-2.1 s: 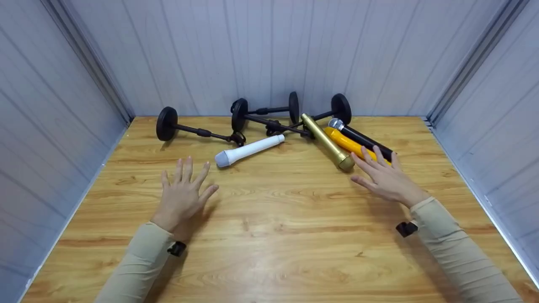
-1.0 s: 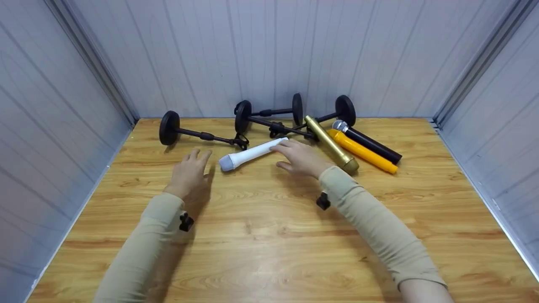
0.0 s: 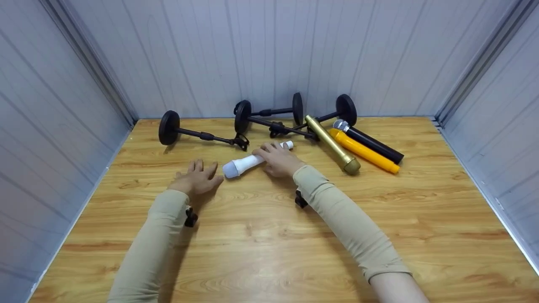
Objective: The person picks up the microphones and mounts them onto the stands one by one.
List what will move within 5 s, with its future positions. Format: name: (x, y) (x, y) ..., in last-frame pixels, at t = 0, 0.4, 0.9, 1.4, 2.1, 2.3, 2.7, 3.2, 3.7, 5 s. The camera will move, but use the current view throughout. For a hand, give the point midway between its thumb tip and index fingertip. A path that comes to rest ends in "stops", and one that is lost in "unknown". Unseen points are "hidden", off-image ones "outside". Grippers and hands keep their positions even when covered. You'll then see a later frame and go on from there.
white microphone: (257, 160) (261, 166) (264, 171) (272, 185) (297, 197) (304, 201) (313, 206) (321, 194) (327, 177) (336, 161)
gold microphone: (333, 146) (333, 146) (333, 146) (333, 146) (333, 146) (333, 146) (333, 146) (335, 157) (324, 155) (324, 155)
left hand: (217, 167) (218, 168) (217, 168) (229, 160) (270, 140) (273, 135) (279, 132) (278, 136) (266, 134) (274, 132)
right hand: (254, 160) (258, 165) (260, 170) (270, 182) (295, 193) (303, 196) (312, 201) (320, 191) (325, 177) (331, 163)

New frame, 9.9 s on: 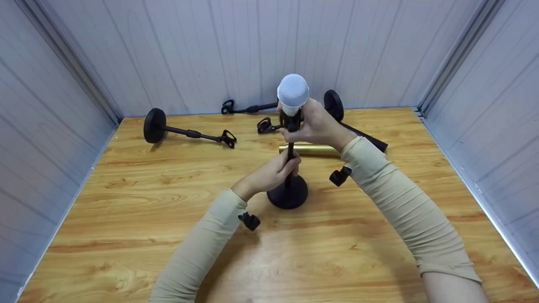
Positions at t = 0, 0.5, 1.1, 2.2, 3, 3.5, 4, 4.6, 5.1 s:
left hand: (297, 160) (297, 161) (297, 160) (293, 141) (292, 151) (293, 151) (293, 151) (295, 150) (293, 145)
right hand: (277, 117) (279, 118) (278, 114) (309, 129) (292, 187) stops

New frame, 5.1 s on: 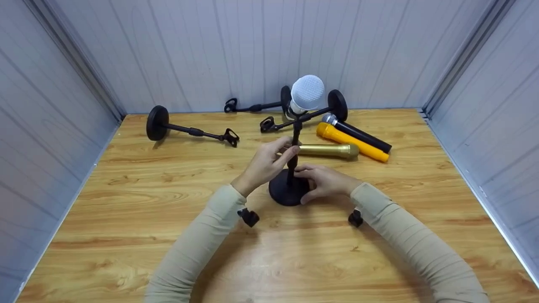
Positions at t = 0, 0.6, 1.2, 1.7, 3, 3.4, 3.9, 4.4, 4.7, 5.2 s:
white microphone: (302, 100) (299, 111) stops
left hand: (296, 145) (297, 150) (297, 151) (296, 152) (297, 156) stops

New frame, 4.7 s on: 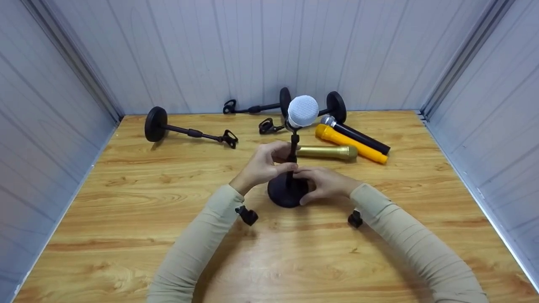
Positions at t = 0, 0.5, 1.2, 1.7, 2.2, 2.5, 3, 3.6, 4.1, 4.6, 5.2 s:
white microphone: (299, 116) (299, 116) (294, 113) (287, 110) (273, 102) (264, 97) (250, 84) (243, 76) stops
black microphone stand: (291, 162) (291, 161) (287, 162) (282, 158) (271, 151) (265, 144) (254, 133) (248, 126) stops
left hand: (296, 157) (295, 158) (281, 178) (274, 187) (265, 179) (259, 173) (249, 162) (243, 155) stops
right hand: (294, 188) (294, 188) (289, 187) (282, 183) (274, 180) (269, 174) (259, 161) (254, 155) stops

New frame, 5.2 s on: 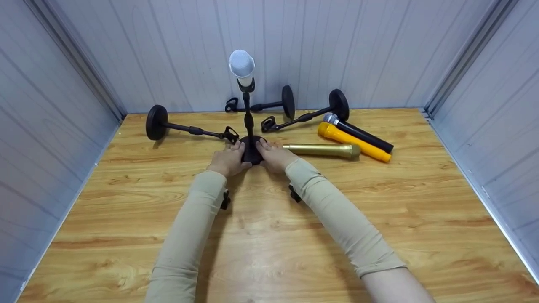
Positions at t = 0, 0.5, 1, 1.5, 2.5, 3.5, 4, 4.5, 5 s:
gold microphone: (322, 150) (322, 150) (320, 152) (322, 156) (322, 155) (323, 156) (329, 159) (333, 160) (335, 160)
black microphone stand: (191, 130) (191, 130) (190, 130) (191, 130) (185, 140) (183, 143) (195, 145) (199, 145) (205, 145)
left hand: (245, 151) (223, 145) (194, 134) (197, 133) (193, 141) (187, 145) (202, 145) (208, 143) (215, 143)
right hand: (256, 152) (273, 146) (314, 155) (324, 157) (323, 157) (324, 157) (329, 160) (333, 160) (335, 160)

